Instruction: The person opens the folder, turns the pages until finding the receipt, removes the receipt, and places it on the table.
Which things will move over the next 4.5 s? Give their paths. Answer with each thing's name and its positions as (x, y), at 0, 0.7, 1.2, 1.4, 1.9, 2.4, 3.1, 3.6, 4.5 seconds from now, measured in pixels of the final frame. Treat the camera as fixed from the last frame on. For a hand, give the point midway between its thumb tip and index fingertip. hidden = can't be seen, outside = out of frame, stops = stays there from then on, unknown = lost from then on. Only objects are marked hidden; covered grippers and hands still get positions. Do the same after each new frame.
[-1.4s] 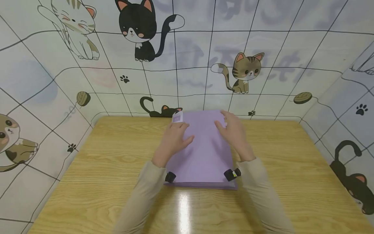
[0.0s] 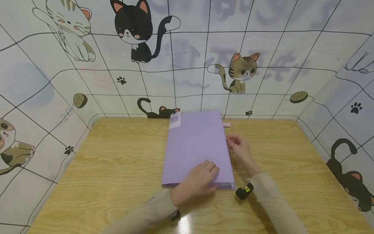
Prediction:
purple folder: (198, 148) (197, 147) (190, 146) (183, 146) (166, 150) (163, 149) (163, 151) (166, 152) (166, 153)
left hand: (219, 179) (216, 173) (201, 161) (188, 157) (154, 149) (116, 153) (100, 169) (106, 177) (137, 161)
right hand: (231, 139) (224, 142) (218, 146) stops

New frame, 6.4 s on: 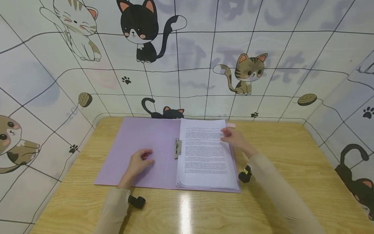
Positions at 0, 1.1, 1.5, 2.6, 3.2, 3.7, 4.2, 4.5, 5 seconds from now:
white printed page: (206, 152) (206, 151) (205, 151) (206, 148) (206, 146) (202, 144) (195, 141) (190, 139) (183, 138)
left hand: (154, 156) (154, 157) (154, 157) (154, 157) (154, 157) (154, 157) (154, 155) (158, 154) (169, 164)
right hand: (224, 135) (224, 119) (224, 119) (223, 128) (220, 133) (212, 129) (200, 127) (193, 127) (187, 128)

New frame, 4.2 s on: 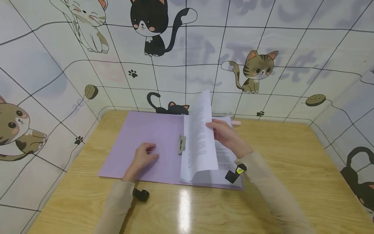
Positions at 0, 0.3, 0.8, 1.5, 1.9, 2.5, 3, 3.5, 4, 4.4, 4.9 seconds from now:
white printed page: (200, 138) (196, 136) (188, 135) (182, 135) (179, 138) (172, 141) (166, 142) (164, 144) stops
left hand: (158, 151) (163, 150) (175, 160) (179, 161) (170, 158) (150, 154) (139, 157) (136, 161) (137, 163) (137, 165) (136, 167)
right hand: (206, 124) (199, 124) (193, 125) (186, 127) (182, 127) (191, 132) (210, 136) (217, 140) stops

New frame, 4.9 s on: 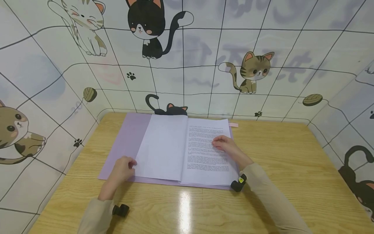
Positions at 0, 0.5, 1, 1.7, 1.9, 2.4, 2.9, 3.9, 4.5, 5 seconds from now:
white printed page: (209, 152) (209, 152) (209, 152) (208, 150) (208, 150) (208, 150) (208, 148) (205, 142) (195, 137) (185, 136)
right hand: (215, 142) (217, 139) (225, 122) (228, 116) (228, 115) (228, 121) (226, 126) (217, 131) (199, 127) (187, 127)

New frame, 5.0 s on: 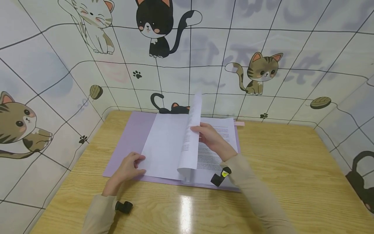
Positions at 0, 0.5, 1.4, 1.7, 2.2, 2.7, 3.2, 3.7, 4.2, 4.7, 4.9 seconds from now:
white printed page: (192, 136) (182, 139) (175, 141) (174, 141) (173, 142) (173, 145) (170, 144) stops
left hand: (146, 165) (146, 165) (164, 165) (168, 161) (162, 158) (155, 156) (148, 156) (146, 157) (145, 162) stops
right hand: (192, 127) (182, 130) (174, 132) (171, 133) (170, 133) (168, 134) (178, 134) (193, 133) (210, 131) (222, 127) (226, 126)

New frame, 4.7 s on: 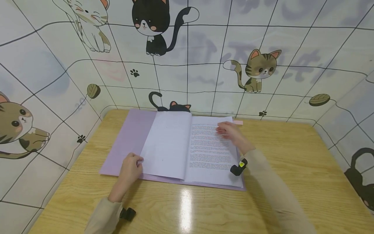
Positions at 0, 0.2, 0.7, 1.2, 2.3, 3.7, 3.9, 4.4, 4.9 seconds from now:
white printed page: (212, 150) (212, 150) (212, 150) (212, 149) (211, 145) (208, 140) (208, 139) (206, 138) (203, 137)
right hand: (220, 125) (224, 124) (231, 120) (235, 116) (231, 120) (220, 126) (220, 127) (215, 130) (209, 128)

